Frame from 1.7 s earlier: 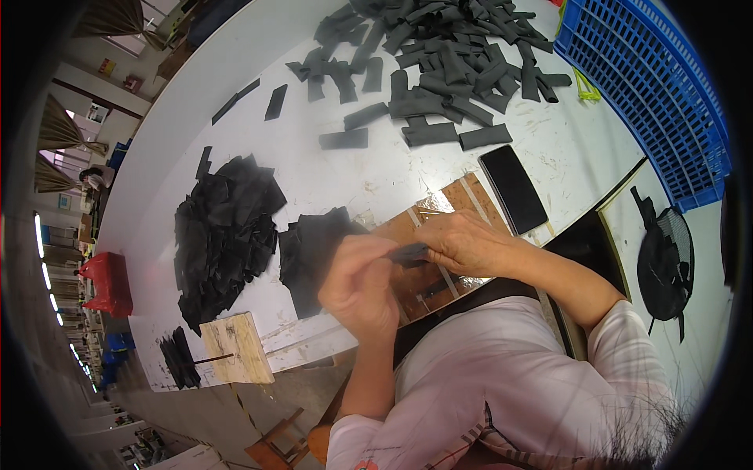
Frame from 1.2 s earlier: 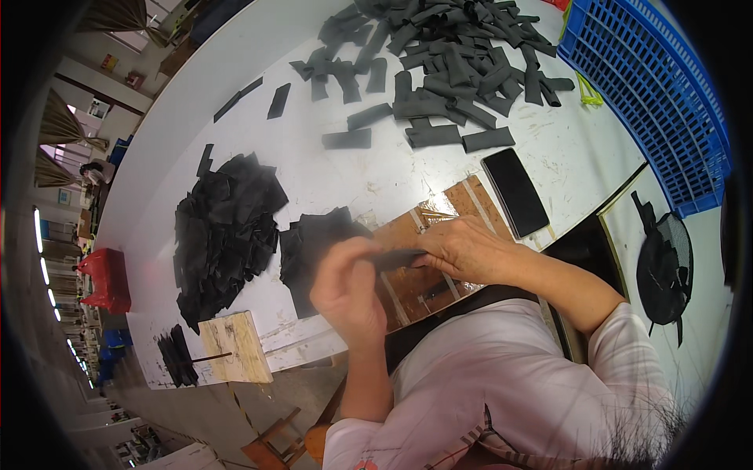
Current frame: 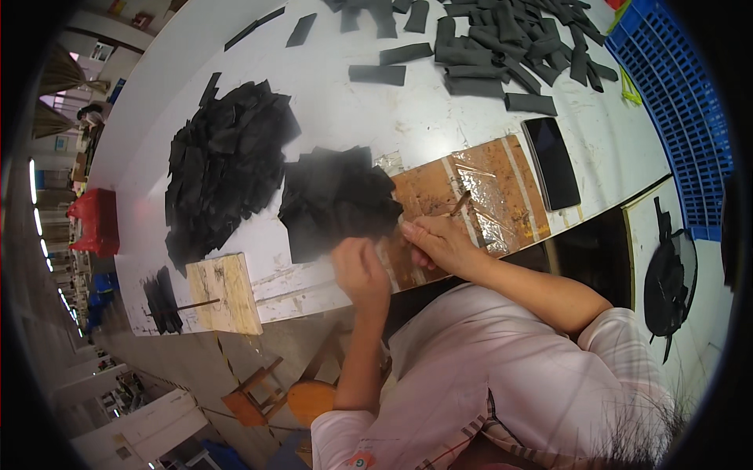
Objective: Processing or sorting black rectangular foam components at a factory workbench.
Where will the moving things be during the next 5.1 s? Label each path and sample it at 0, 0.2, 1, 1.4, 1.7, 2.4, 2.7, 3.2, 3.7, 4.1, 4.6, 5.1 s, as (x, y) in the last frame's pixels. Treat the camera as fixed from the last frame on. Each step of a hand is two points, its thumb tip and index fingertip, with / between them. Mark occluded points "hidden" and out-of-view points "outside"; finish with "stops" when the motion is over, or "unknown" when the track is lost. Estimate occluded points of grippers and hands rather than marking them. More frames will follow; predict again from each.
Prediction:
stack of flat black fabric pieces: (362, 197) (356, 201) (378, 167) stops
dark grey fabric sleeve: hidden hidden hidden (375, 178) (382, 183) (403, 233) (412, 208) (430, 213) (446, 297) (446, 222) (466, 266) (466, 244)
left hand: (374, 243)/(366, 237) (359, 230)/(342, 226) (334, 230)/(311, 218) (352, 212)/(344, 194) (377, 215)/(380, 195) (414, 255)/(410, 250) (417, 245)/(402, 231) (419, 245)/(400, 219) (446, 309)/(445, 239) (445, 255)/(440, 235) (453, 286)/(438, 217) (437, 241)/(430, 216)
right hand: (406, 229)/(413, 252) (398, 228)/(407, 230) (401, 191)/(394, 191) (433, 247)/(426, 251) (436, 266)/(429, 269) (435, 259)/(430, 241) (444, 244)/(439, 235) (448, 244)/(449, 249) (455, 268)/(457, 272) (474, 249)/(480, 245) (472, 262)/(491, 253) (478, 235)/(484, 228)

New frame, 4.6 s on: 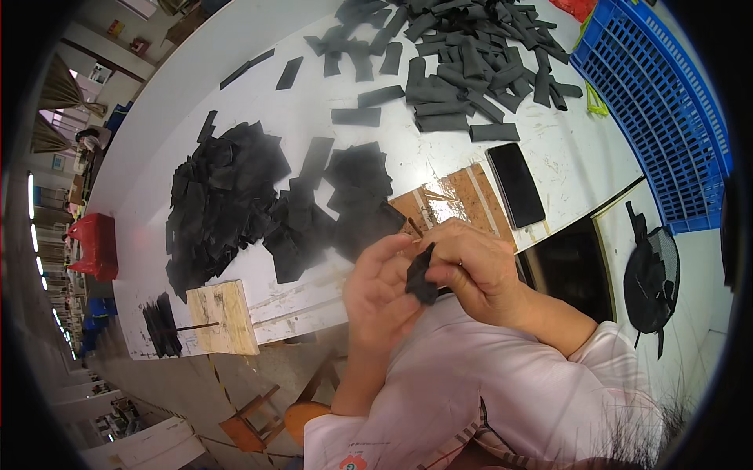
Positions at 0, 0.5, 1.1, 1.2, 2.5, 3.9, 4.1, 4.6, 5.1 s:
dark grey fabric sleeve: (421, 276) (421, 259) (418, 222) (416, 220) (407, 230) (420, 236) (420, 234) (421, 234) (404, 237)
left hand: (412, 293)/(398, 239) (397, 257)/(392, 238) (396, 214)/(402, 198) (395, 213)/(400, 198) (403, 236)/(398, 225) (422, 238)/(422, 217) (423, 234)/(420, 213) (418, 232)/(415, 216) (376, 232)/(379, 222)
right hand: (427, 273)/(439, 264) (431, 251)/(436, 245) (425, 209)/(435, 221) (425, 208)/(435, 219) (430, 235)/(438, 228) (438, 235)/(433, 230) (437, 234)/(433, 230) (435, 237)/(433, 231) (420, 247)/(434, 237)

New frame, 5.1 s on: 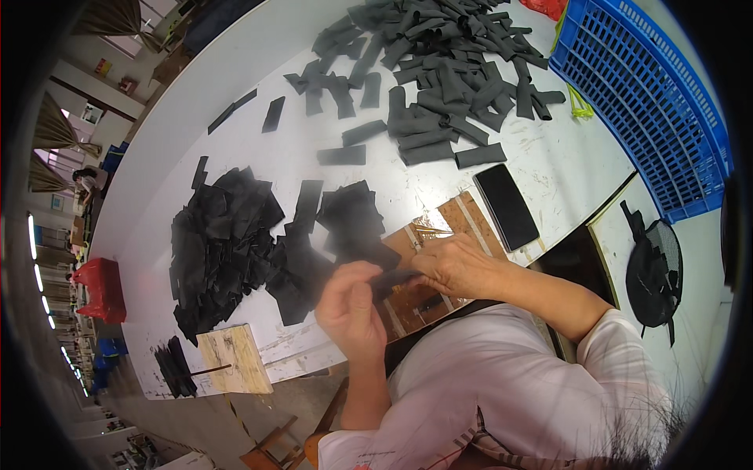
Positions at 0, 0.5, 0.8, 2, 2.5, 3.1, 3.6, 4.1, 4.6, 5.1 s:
dark grey fabric sleeve: (394, 281) (398, 274) (417, 90) hidden hidden hidden hidden hidden hidden hidden
dark grey fabric sleeve: (308, 204) (308, 204) (309, 198) (423, 312) (428, 301) (414, 302) (411, 284) (431, 297) (424, 295) (393, 267)
left hand: (365, 284)/(367, 273) (375, 270)/(374, 265) (304, 211)/(292, 204) (398, 326)/(403, 322) (410, 328)/(412, 327) (424, 320)/(420, 319) (414, 315)/(405, 301) (425, 320)/(417, 293) (406, 310)/(403, 300) (368, 276)/(378, 251)
right hand: (413, 286)/(425, 274) (410, 279)/(426, 271) (419, 150)/(423, 167) (437, 310)/(436, 308) (443, 310)/(439, 304) (434, 323)/(431, 316) (427, 309)/(426, 307) (431, 298)/(435, 300) (427, 301)/(430, 304) (402, 251)/(413, 264)

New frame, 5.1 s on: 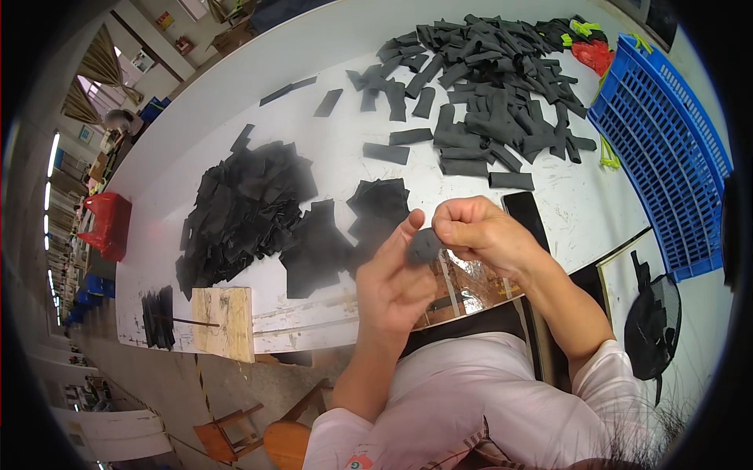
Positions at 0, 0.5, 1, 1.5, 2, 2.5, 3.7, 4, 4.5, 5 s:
dark grey fabric sleeve: (424, 247) (423, 240) (424, 251) (421, 252) (426, 252) (440, 256) (418, 261) (481, 109) hidden hidden
dark grey fabric sleeve: hidden hidden hidden hidden hidden hidden hidden (385, 200) (384, 242) (408, 268)
left hand: (403, 243)/(418, 222) (403, 240)/(407, 223) (401, 246)/(408, 231) (420, 250)/(414, 230) (432, 259)/(428, 239) (441, 256)/(441, 238) (397, 250)/(399, 249) (385, 210)/(375, 209) (364, 227)/(360, 223) (360, 315)/(371, 295)
right hand: (440, 226)/(445, 243) (429, 224)/(437, 241) (429, 240)/(437, 251) (438, 237)/(441, 245) (445, 267)/(442, 253) (454, 258)/(444, 251) (434, 271)/(450, 266) (460, 168)/(462, 181) (412, 293)/(412, 281) (405, 270)/(396, 269)

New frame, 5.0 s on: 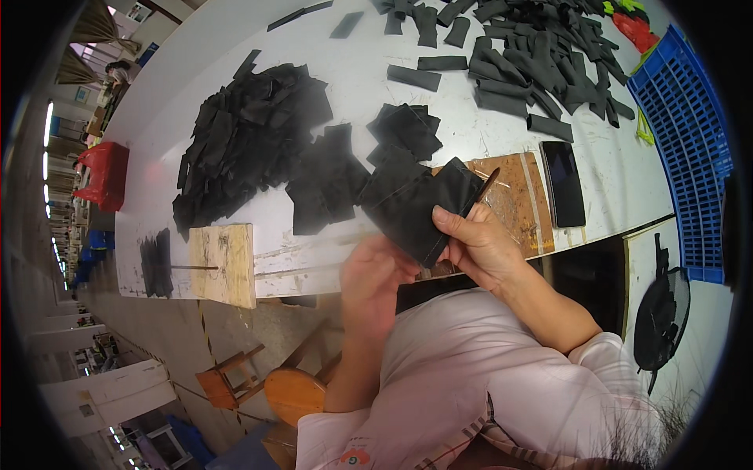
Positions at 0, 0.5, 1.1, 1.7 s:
dark grey fabric sleeve: (442, 209) (424, 231) (419, 237) (430, 218)
left hand: (383, 262)/(396, 238) (398, 255)/(400, 251) (412, 250)/(405, 245) (410, 240)/(404, 218)
right hand: (439, 211)/(427, 208) (428, 243)/(433, 244) (436, 251)/(431, 240) (436, 235)/(436, 242)

